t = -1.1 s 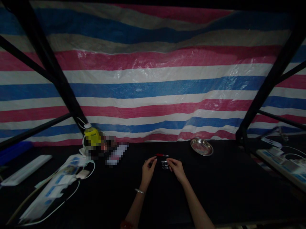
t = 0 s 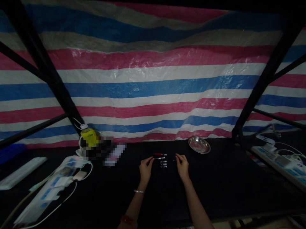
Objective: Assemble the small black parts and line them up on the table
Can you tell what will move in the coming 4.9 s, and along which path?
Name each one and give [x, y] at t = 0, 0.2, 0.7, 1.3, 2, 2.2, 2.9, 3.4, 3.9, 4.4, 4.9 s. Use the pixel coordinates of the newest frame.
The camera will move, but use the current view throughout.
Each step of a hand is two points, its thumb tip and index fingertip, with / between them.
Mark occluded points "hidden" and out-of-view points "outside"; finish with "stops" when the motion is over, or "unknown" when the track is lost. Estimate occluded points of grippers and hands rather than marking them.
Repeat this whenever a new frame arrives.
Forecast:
red pen with silver tip: [160, 155] [160, 155] [160, 155] [160, 155] [166, 146] [171, 145] [160, 152] [158, 152] [158, 154] stops
small black pen cap: hidden hidden hidden hidden hidden hidden hidden [166, 152] [173, 154] stops
left hand: [153, 158]/[153, 157] [154, 159]/[154, 157] [154, 159]/[155, 158] [153, 159]/[155, 158] [152, 158]/[153, 157] [152, 158]/[153, 158] [154, 154]/[153, 150] [154, 153]/[153, 152] [154, 156]/[154, 154] stops
right hand: [176, 156]/[175, 154] [174, 157]/[174, 155] [173, 159]/[172, 157] [168, 157]/[166, 153] [172, 150]/[172, 148] [174, 151]/[174, 149] [167, 153]/[166, 152] [169, 154]/[168, 151] [175, 152]/[174, 152] [177, 154]/[174, 154] [174, 155]/[177, 153]

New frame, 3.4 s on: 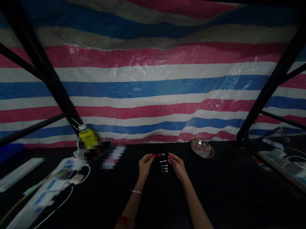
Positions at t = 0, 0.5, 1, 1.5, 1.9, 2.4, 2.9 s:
small black pen cap: [167, 156] [175, 158] [176, 159] [175, 159] hidden hidden hidden
right hand: [171, 158]/[170, 154] [177, 156]/[176, 155] [179, 158]/[176, 157] [175, 159]/[179, 156] [172, 161]/[177, 155] [177, 161]/[174, 159] [177, 161]/[175, 161]

